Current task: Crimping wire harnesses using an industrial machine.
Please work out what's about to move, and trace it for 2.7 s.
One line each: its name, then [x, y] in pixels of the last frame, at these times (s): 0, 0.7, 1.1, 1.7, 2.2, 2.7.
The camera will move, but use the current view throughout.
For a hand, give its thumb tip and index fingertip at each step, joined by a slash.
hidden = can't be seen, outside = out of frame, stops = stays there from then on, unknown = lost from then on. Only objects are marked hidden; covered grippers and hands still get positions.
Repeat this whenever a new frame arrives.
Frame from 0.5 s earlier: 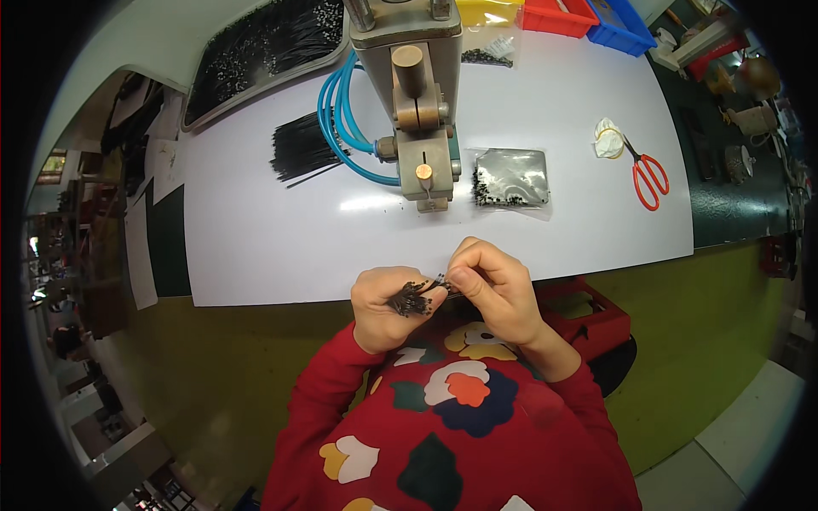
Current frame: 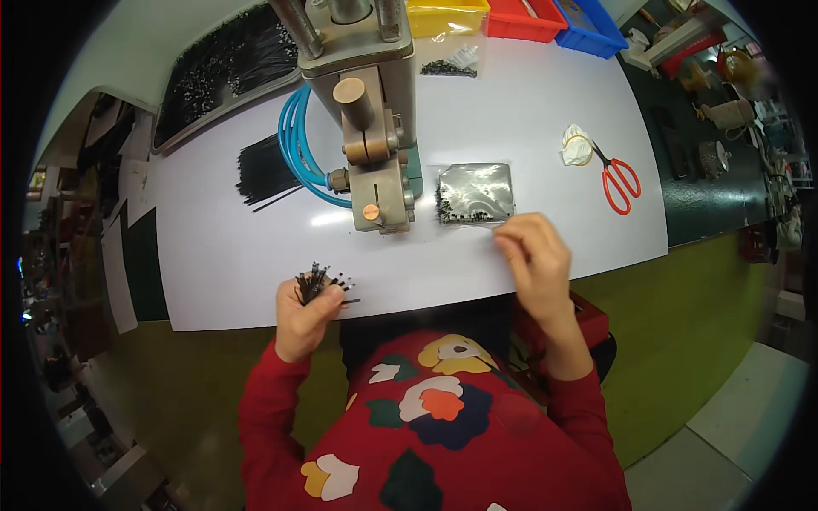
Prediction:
bundle of short black wires: [314, 285] [338, 235] [346, 217] [350, 215] stops
left hand: [334, 289]/[331, 303] [359, 240]/[360, 247] [373, 230]/[381, 226] [377, 227]/[379, 223] stops
right hand: [494, 242]/[500, 235] [507, 219]/[511, 214] [452, 229]/[454, 224] [416, 233]/[415, 226] [413, 234]/[414, 226] [445, 218]/[428, 235]

